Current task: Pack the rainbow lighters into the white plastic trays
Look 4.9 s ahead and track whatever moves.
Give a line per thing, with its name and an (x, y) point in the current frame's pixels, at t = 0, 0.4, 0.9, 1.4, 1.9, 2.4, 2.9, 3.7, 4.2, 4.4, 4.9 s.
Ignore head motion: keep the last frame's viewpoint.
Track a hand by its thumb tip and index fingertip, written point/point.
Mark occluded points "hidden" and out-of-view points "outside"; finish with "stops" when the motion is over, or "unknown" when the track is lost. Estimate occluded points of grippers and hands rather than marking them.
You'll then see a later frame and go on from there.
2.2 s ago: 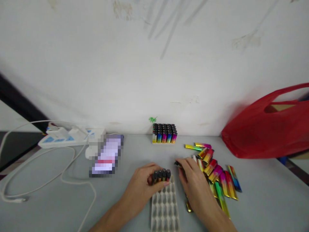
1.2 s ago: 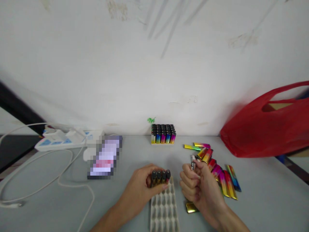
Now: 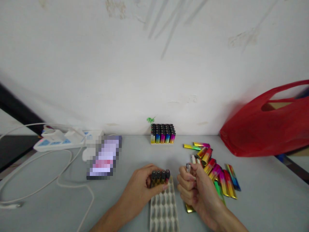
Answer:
white plastic tray: (163, 206) (163, 206) (164, 206) (163, 206) (164, 205) (163, 205) (165, 205) (166, 205) (168, 199) stops
gold rainbow lighter: (188, 169) (182, 171) (174, 172) (172, 176) (172, 176) (172, 176) (171, 176) (171, 175) (166, 168) (164, 167) (163, 167)
gold rainbow lighter: hidden hidden hidden hidden (192, 164) (184, 160) (192, 163) (196, 164) (194, 164) (189, 164) (175, 173)
left hand: (168, 186)/(167, 181) (167, 185)/(166, 182) (168, 186)/(166, 181) (167, 186)/(165, 181) (167, 186)/(166, 181) (167, 186)/(165, 182) (164, 187)/(164, 178) (166, 185)/(164, 178) (162, 177)/(161, 176) (161, 176)/(160, 174) (165, 209)/(162, 162)
right hand: (188, 162)/(194, 182) (185, 159)/(177, 168) (176, 164)/(171, 165) (181, 167)/(175, 168) (191, 163)/(194, 163) (180, 164)/(180, 164) (191, 155)/(187, 169) (193, 156)/(199, 176) (192, 157)/(197, 176) (189, 155)/(183, 165) (175, 164)/(169, 164)

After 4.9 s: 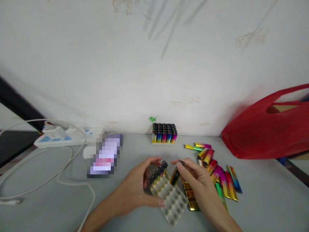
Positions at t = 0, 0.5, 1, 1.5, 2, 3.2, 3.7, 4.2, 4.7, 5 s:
white plastic tray: (169, 197) (168, 198) (168, 197) (169, 197) (169, 195) (171, 195) (171, 194) (169, 198) (174, 199) (178, 199)
gold rainbow lighter: (165, 167) (165, 167) (165, 167) (163, 167) (162, 167) (159, 170) (159, 170) (159, 171) (161, 173) (165, 179)
gold rainbow lighter: (177, 173) (173, 172) (170, 174) (168, 174) (167, 173) (165, 175) (165, 175) (165, 177) (168, 179) (173, 180)
blue rainbow lighter: hidden hidden hidden hidden hidden (194, 194) (197, 197) (195, 190) (202, 167) (202, 165)
left hand: (166, 209)/(163, 162) (161, 211)/(165, 165) (161, 211)/(163, 166) (161, 211)/(163, 162) (161, 213)/(162, 163) (163, 218)/(164, 166) (164, 219)/(165, 166) (157, 219)/(165, 166) (162, 225)/(168, 170) (162, 228)/(171, 173)
right hand: (177, 164)/(171, 164) (172, 172)/(166, 168) (169, 177)/(165, 172) (186, 171)/(182, 165) (196, 192)/(183, 178) (186, 171)/(197, 181) (187, 177)/(194, 185) (185, 175)/(191, 181) (202, 155)/(199, 164) (202, 159)/(192, 163)

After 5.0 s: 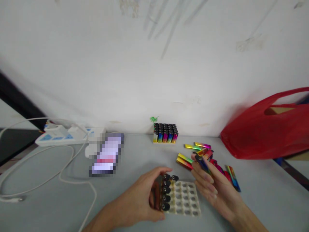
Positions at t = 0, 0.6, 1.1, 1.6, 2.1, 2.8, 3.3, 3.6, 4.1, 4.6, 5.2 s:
blue rainbow lighter: (203, 164) (199, 164) (197, 167) (196, 161) (199, 163) (197, 164) (201, 163) (202, 163) (204, 163) stops
left hand: (164, 225)/(172, 172) (164, 225)/(173, 174) (165, 226)/(173, 175) (165, 227)/(174, 179) (165, 226)/(174, 181) (166, 225)/(174, 182) (166, 228)/(174, 181) (165, 227)/(173, 181) (165, 227)/(173, 184) stops
right hand: (204, 158)/(193, 162) (200, 159)/(189, 158) (199, 161)/(188, 163) (193, 163)/(186, 160) (198, 157)/(190, 160) (200, 157)/(189, 164) (204, 154)/(200, 171) (206, 153)/(202, 171) (209, 152)/(205, 172) (209, 151)/(205, 173) (205, 153)/(206, 174)

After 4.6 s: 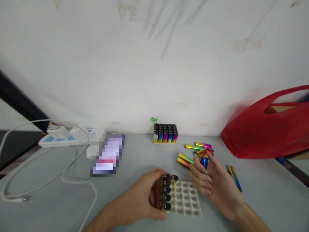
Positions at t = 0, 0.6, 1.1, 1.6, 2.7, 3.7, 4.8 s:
left hand: (166, 226)/(173, 185) (165, 226)/(173, 184) (166, 227)/(173, 183) (165, 227)/(173, 184) (167, 226)/(171, 187) (167, 228)/(173, 177) (167, 227)/(170, 173)
right hand: (208, 151)/(205, 172) (205, 153)/(206, 174) (204, 152)/(206, 174) (205, 152)/(206, 173) (206, 152)/(207, 173) (205, 153)/(206, 173) (201, 155)/(197, 173)

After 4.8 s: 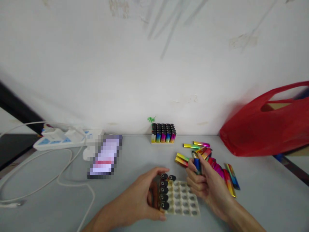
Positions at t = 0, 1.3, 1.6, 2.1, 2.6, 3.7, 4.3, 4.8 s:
blue rainbow lighter: (197, 166) (175, 187) (172, 184) stops
red rainbow lighter: (182, 162) (182, 162) (182, 162) (184, 163) (181, 167) (197, 162) (197, 172) (196, 172)
right hand: (198, 155)/(195, 172) (174, 195)/(171, 186) (181, 178)/(178, 172) (186, 165)/(187, 165) (183, 169)/(186, 170) (193, 163)/(190, 164) (194, 164)/(202, 186) (195, 161)/(201, 186)

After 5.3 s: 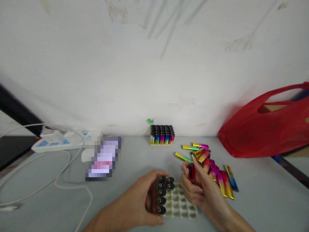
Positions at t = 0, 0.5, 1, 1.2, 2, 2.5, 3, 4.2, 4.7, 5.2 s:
red rainbow lighter: (191, 173) (179, 187) (174, 193) (174, 195) (171, 192) stops
green rainbow lighter: (183, 157) (183, 157) (183, 157) (183, 157) (182, 158) (183, 167) (180, 166) (195, 169) (199, 170) (190, 168)
left hand: outside/(170, 180) (165, 224)/(170, 181) (165, 225)/(171, 181) (165, 226)/(171, 182) (164, 226)/(171, 182) (163, 226)/(171, 183) (164, 224)/(171, 182) (164, 226)/(171, 182) stops
right hand: (192, 161)/(187, 178) (176, 185)/(176, 187) (171, 200)/(170, 193) (171, 202)/(172, 197) (188, 166)/(181, 164) (185, 169)/(182, 166) (183, 167)/(183, 166) (196, 160)/(200, 183) (197, 161)/(204, 183) (191, 160)/(183, 168)

